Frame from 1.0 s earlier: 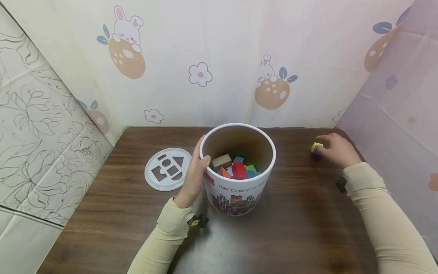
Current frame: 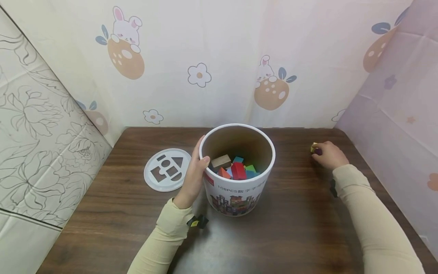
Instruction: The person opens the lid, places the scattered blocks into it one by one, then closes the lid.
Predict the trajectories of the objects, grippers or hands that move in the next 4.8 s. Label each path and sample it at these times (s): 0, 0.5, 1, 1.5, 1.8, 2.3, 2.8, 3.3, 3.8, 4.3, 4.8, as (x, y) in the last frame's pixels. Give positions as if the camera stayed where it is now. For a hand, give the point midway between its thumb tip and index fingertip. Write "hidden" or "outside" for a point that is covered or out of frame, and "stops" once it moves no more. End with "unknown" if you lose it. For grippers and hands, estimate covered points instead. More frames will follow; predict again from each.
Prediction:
purple cube block: (318, 152) (317, 151) (312, 153) (304, 139) (294, 129) (266, 128) (241, 145) (250, 165) stops
right hand: (322, 152) (323, 152) (321, 149) (312, 135) (301, 128) (273, 128) (245, 149) (247, 150) (270, 136) (314, 128) (322, 138)

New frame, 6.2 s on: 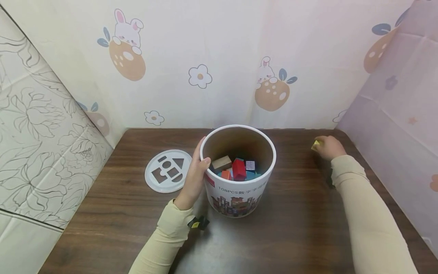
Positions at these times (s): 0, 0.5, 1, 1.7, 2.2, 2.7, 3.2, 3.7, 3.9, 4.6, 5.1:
yellow cube block: (316, 145) (307, 126) (279, 119) (243, 142) (258, 174) stops
left hand: (214, 148) (214, 148) (214, 148) (214, 147) (214, 147) (214, 148) (214, 148) (214, 147) (214, 147) (212, 148) (177, 145)
right hand: (323, 142) (312, 123) (282, 117) (244, 144) (249, 141) (273, 134) (275, 140) stops

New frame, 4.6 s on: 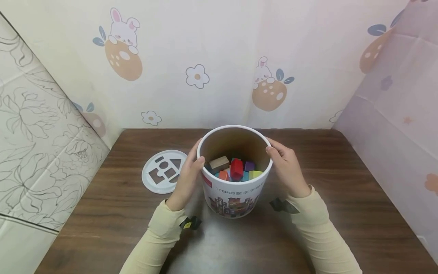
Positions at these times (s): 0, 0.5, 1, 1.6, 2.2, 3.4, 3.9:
white shape-sorter lid: (166, 171) (166, 171) (166, 171) (169, 172) (168, 172) (168, 154) (187, 134)
left hand: (210, 148) (174, 145) (151, 159) (149, 173) (146, 172) (155, 140) (179, 144)

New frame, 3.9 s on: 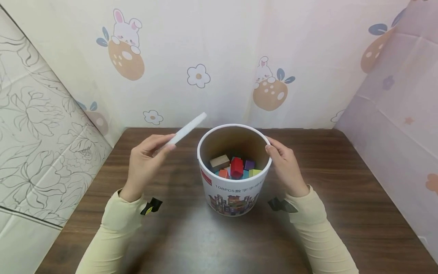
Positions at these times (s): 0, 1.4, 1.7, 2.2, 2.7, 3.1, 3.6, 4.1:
white shape-sorter lid: (183, 132) (235, 148) stops
left hand: (179, 143) (243, 177) unknown

